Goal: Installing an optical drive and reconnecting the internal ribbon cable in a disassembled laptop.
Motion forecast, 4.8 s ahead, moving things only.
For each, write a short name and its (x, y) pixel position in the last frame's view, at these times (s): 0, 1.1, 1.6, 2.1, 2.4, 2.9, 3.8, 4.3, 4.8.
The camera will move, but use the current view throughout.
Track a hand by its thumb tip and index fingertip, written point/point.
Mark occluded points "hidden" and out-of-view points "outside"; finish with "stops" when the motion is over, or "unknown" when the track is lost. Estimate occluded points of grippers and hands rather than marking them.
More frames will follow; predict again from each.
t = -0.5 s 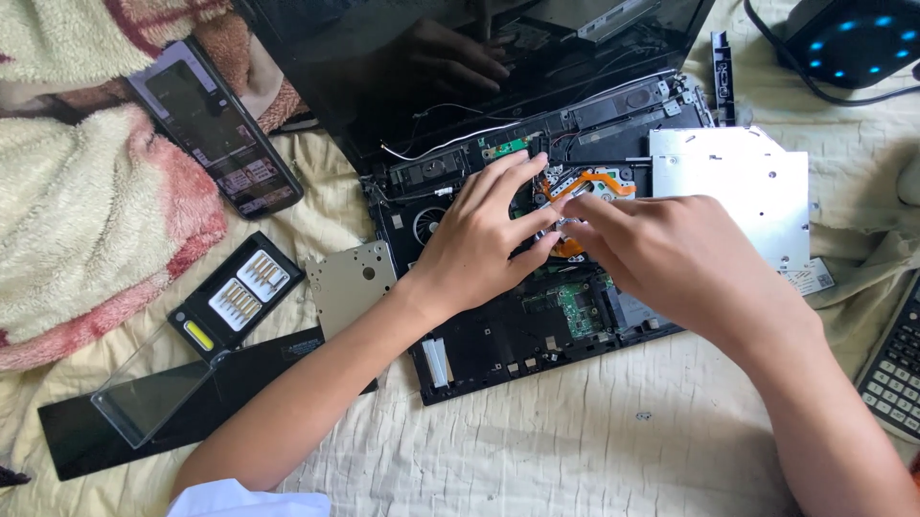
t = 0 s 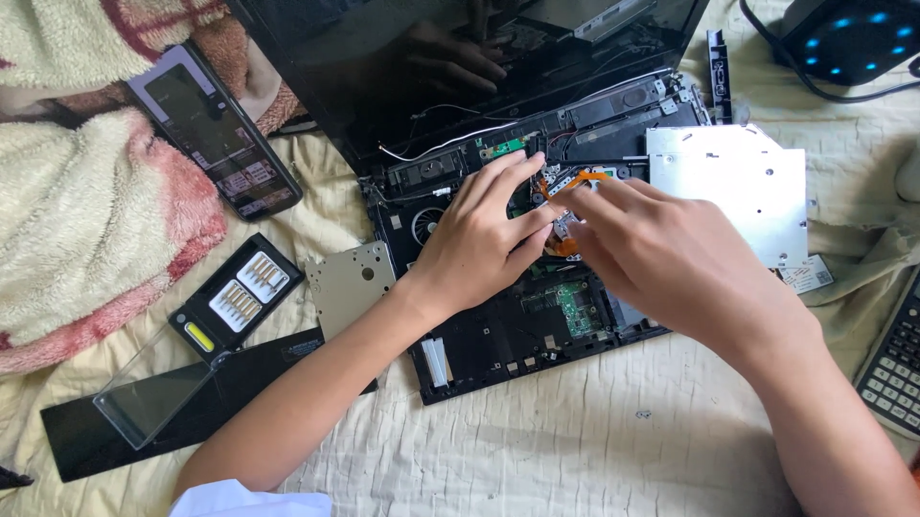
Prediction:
left hand: (549, 224)/(558, 209) (545, 224)/(544, 217) (543, 223)/(544, 211) (541, 223)/(549, 209) (539, 222)/(547, 214) (541, 225)/(556, 206) (542, 223)/(551, 210) (568, 257)/(557, 213) (567, 258)/(564, 200)
right hand: (578, 236)/(565, 199) (567, 246)/(553, 198) (561, 245)/(544, 207) (564, 230)/(549, 215) (560, 231)/(550, 216) (573, 243)/(545, 203) (564, 238)/(542, 205) (569, 243)/(544, 199) (590, 265)/(570, 230)

